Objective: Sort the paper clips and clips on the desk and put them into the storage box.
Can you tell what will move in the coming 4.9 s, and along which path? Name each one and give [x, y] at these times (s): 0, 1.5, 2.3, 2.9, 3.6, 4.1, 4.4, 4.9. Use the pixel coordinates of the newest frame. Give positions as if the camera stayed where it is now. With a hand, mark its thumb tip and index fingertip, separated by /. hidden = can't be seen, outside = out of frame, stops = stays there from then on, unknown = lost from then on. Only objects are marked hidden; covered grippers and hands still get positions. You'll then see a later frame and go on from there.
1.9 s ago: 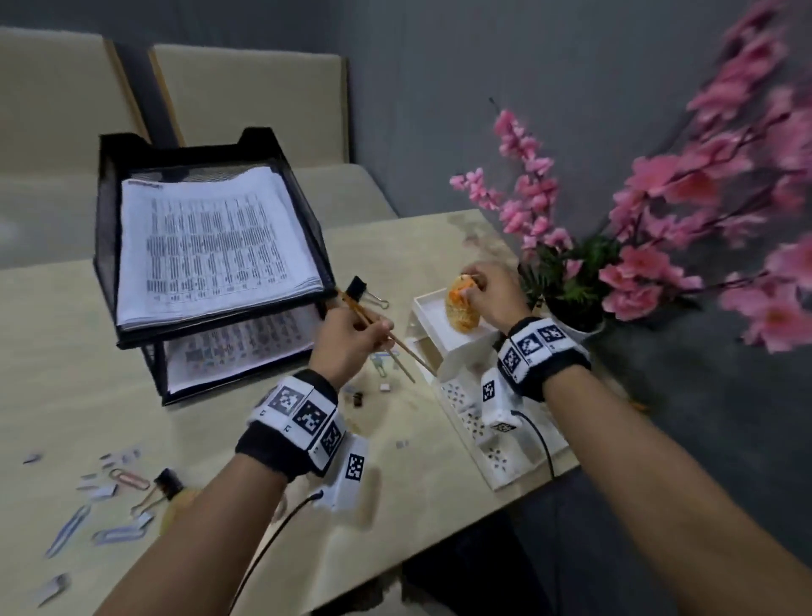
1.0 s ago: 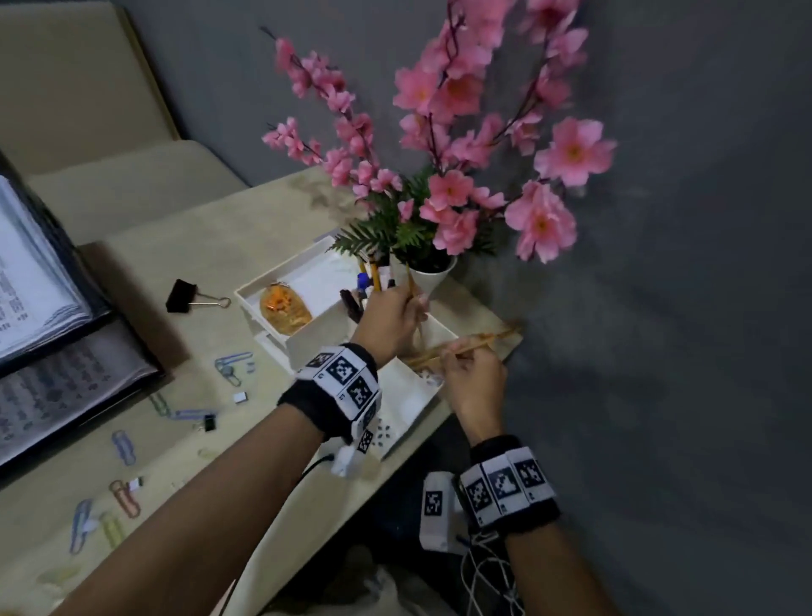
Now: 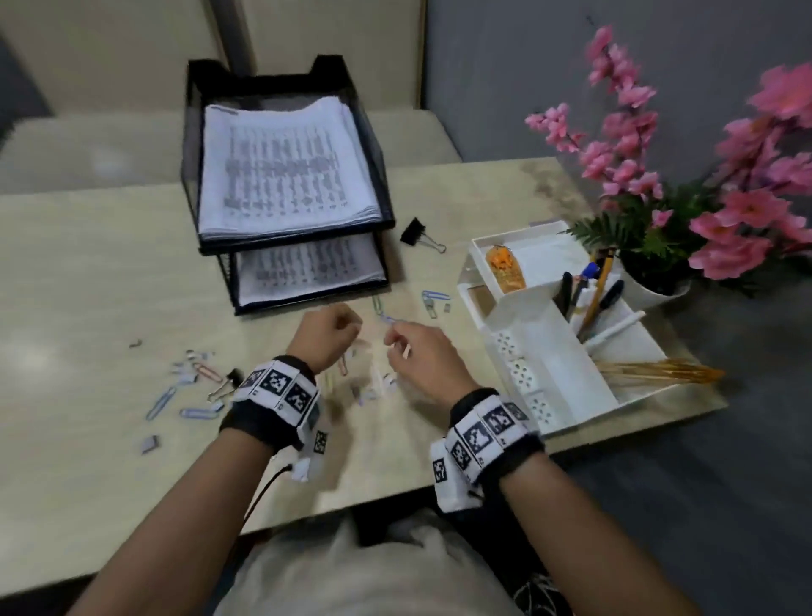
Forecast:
oval wooden ornament with red fruit: hidden [495, 272] [550, 252] [546, 260] stops
large black binder clip: [415, 232] [415, 232] [415, 232] [409, 234] [422, 261] [471, 315] [546, 328] [535, 320]
medium black binder clip: [233, 378] [233, 378] [233, 378] [233, 378] [315, 351] [370, 332] [402, 321] [481, 306]
left hand: [355, 327]/[359, 329] [481, 274]/[480, 261] [505, 272]/[510, 253] [336, 295]/[335, 301] [245, 378]/[218, 364] [310, 339]/[303, 336] [406, 333]/[410, 324] [470, 307]/[480, 300]
right hand: [392, 350]/[386, 346] [539, 273]/[530, 269] [569, 233]/[558, 226] [418, 216]/[420, 216] [426, 282]/[432, 266] [488, 322]/[475, 299] [572, 333]/[558, 317] [516, 327]/[505, 334]

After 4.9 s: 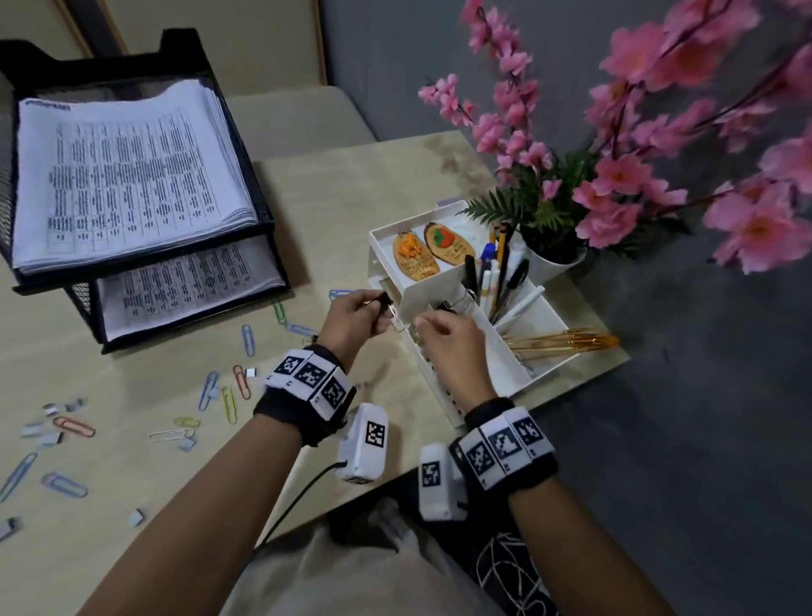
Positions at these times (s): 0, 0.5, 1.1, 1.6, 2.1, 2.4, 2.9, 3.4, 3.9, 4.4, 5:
medium black binder clip: [383, 302] [460, 330] hidden hidden [454, 328] [490, 368] stops
bunch of staple pieces: hidden hidden hidden hidden hidden hidden hidden hidden [265, 363] [254, 379] [240, 403]
left hand: [373, 305]/[384, 295] [340, 327]/[334, 309] [414, 328]/[416, 302] [463, 305]/[452, 295] [443, 302]/[450, 284] [309, 288]/[321, 295] [232, 327]/[251, 327] [250, 340]/[263, 340] [261, 339]/[278, 346] [252, 355]/[264, 360] [238, 377]/[243, 385]
right hand: [419, 321]/[409, 329] [480, 324]/[472, 325] [432, 334]/[429, 325] [489, 336]/[474, 331] [487, 329]/[472, 319] [381, 315]/[367, 316] [344, 324]/[335, 325] [345, 315]/[338, 314] [357, 311]/[348, 322] [361, 398]/[353, 400] [302, 371]/[292, 366]

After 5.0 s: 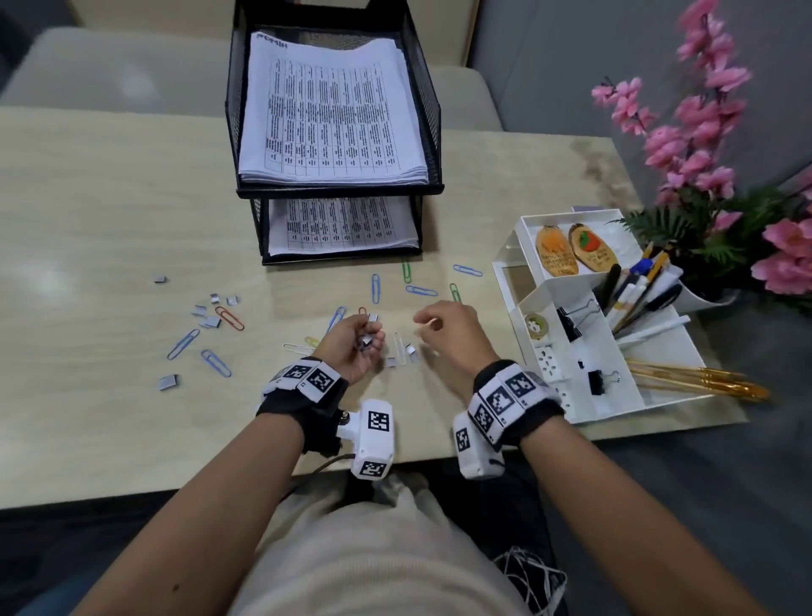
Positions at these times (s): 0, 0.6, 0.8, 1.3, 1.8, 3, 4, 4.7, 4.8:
bunch of staple pieces: [365, 340] [345, 345] [342, 348] [302, 344] [332, 372] [256, 370] [227, 354] [172, 374] [174, 369]
left hand: [366, 318]/[376, 326] [347, 324]/[360, 329] [343, 323]/[362, 328] [311, 328]/[306, 337] [336, 350]/[340, 358] [261, 345]/[257, 356] [235, 333]/[227, 344] [174, 348]/[170, 357] [180, 342]/[178, 349]
right hand: [425, 329]/[415, 322] [403, 344]/[392, 340] [360, 323]/[352, 324] [396, 337]/[383, 343] [393, 369]/[386, 376] [352, 326]/[342, 330] [320, 363]/[309, 371] [276, 375]/[265, 381] [248, 355]/[239, 356]

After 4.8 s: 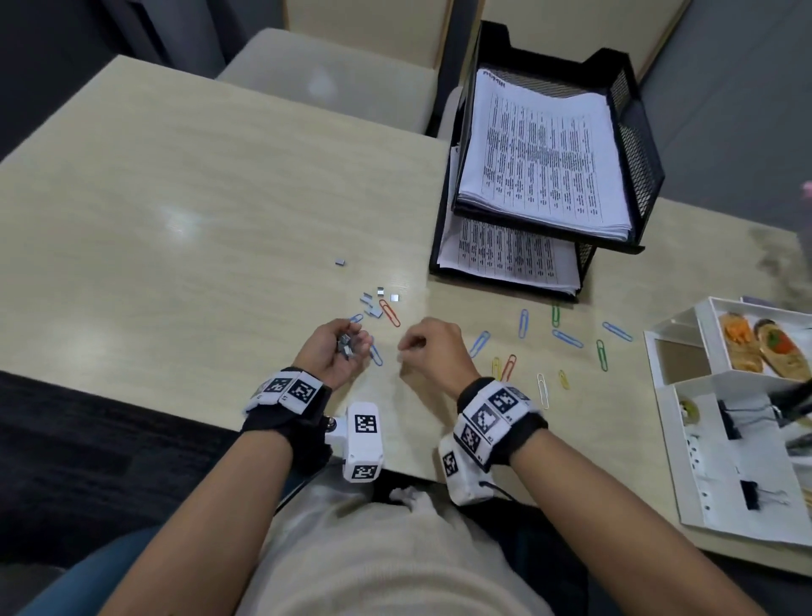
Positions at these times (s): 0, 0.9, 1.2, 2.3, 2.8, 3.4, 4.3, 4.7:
bunch of staple pieces: [345, 345] [301, 307] [301, 309] [299, 310] [321, 304] [321, 321] [501, 368] [702, 479]
left hand: [352, 323]/[357, 330] [301, 281]/[305, 287] [304, 283]/[315, 290] [305, 280]/[308, 289] [328, 280]/[327, 288] [323, 294]/[331, 299] [522, 345]/[518, 360] [720, 458]/[728, 467]
right hand: [409, 352]/[400, 351] [388, 284]/[379, 286] [390, 291]/[379, 294] [350, 271]/[338, 275] [369, 289]/[364, 284] [323, 304]/[317, 299] [574, 414]/[574, 399] [747, 516]/[736, 501]

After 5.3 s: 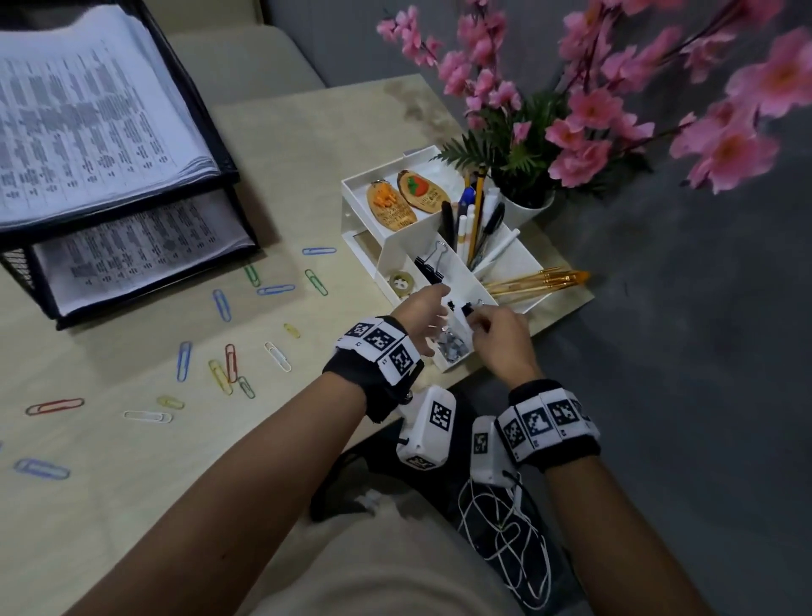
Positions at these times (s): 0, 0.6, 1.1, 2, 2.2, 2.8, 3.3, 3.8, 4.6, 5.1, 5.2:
blue paper clip: [318, 250] [316, 262] [314, 272] [146, 348] [131, 360] [141, 363] hidden hidden hidden hidden hidden
green paper clip: [252, 276] [252, 276] [252, 276] [252, 268] [243, 280] [256, 307] hidden hidden hidden hidden hidden
white paper clip: [278, 357] [278, 357] [278, 357] [278, 357] [278, 357] [278, 357] [278, 357] [276, 358] [100, 377] hidden hidden
left hand: [449, 286]/[464, 309] [203, 273]/[214, 272] [189, 303]/[203, 296] [137, 321]/[140, 327] [129, 336]/[125, 338] [129, 336]/[140, 338] [174, 333]/[172, 344] [174, 357]/[174, 361] [88, 358]/[96, 360] [101, 369]/[104, 374] [109, 371]/[112, 375]
right hand: [479, 325]/[465, 318] [307, 247]/[303, 244] [316, 270]/[322, 267] [243, 274]/[260, 272] [257, 280]/[258, 281] [269, 306]/[266, 307] [280, 320]/[280, 318] [283, 353]/[289, 350] [206, 303]/[227, 308] [229, 352]/[242, 347] [235, 359]/[246, 355]

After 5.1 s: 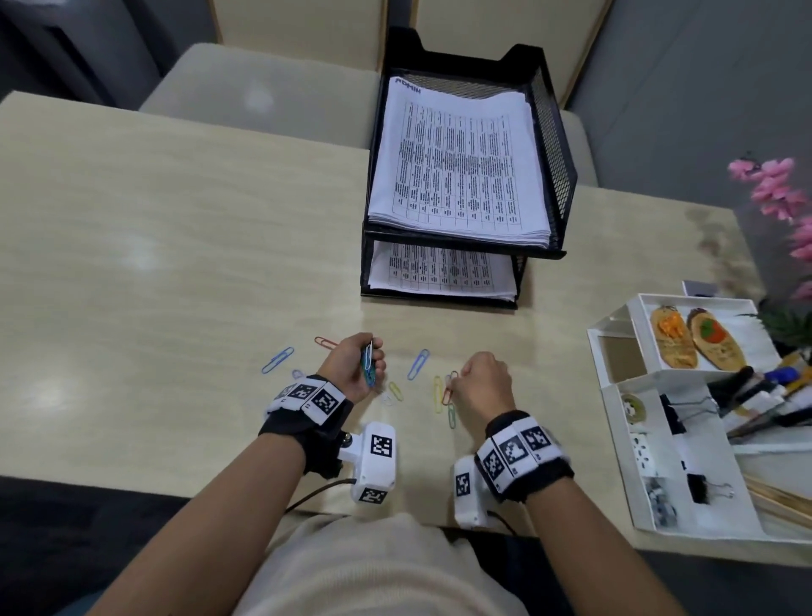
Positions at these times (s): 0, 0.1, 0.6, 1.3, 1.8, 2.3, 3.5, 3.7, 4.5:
red paper clip: [449, 387] [451, 386] [422, 365] hidden hidden hidden hidden hidden hidden
yellow paper clip: [438, 392] [438, 392] [438, 393] [439, 394] [365, 366] hidden hidden hidden hidden
red paper clip: [326, 343] [326, 343] [326, 343] [326, 343] [326, 343] [326, 343] [326, 343] [326, 343] [257, 352]
left hand: [370, 337]/[377, 346] [374, 342]/[381, 349] [381, 351]/[402, 365] [368, 356]/[376, 378] [347, 353]/[371, 364] [333, 348]/[333, 361] [292, 315]/[286, 331] [278, 317]/[273, 329] [248, 321]/[248, 334]
right hand: [451, 377]/[461, 378] [452, 385]/[458, 386] [421, 374]/[429, 373] [453, 396]/[442, 394] [378, 370]/[378, 371] [425, 375]/[415, 381] [382, 389]/[368, 394] [351, 358]/[337, 355] [289, 335]/[286, 337]

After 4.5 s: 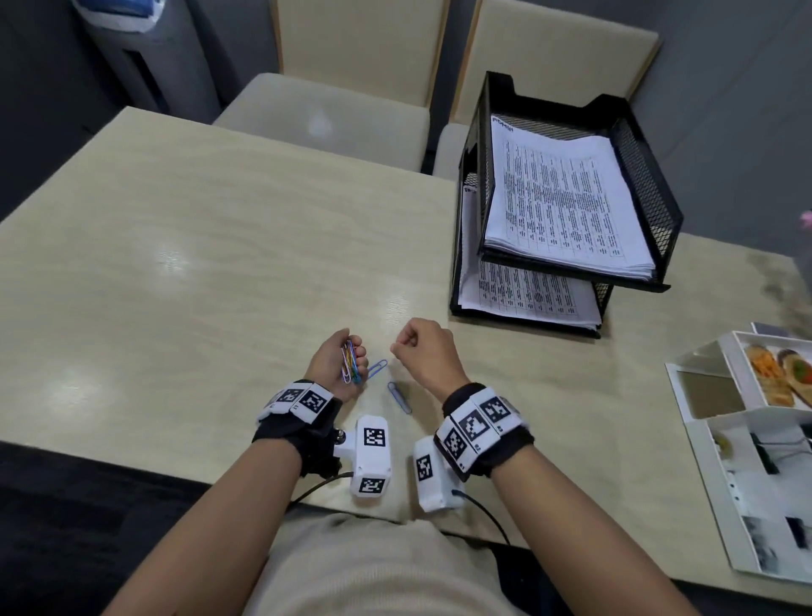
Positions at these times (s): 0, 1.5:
left hand: [349, 331]/[354, 344] [722, 421]/[735, 427]
right hand: [394, 347]/[396, 348] [780, 494]/[760, 488]

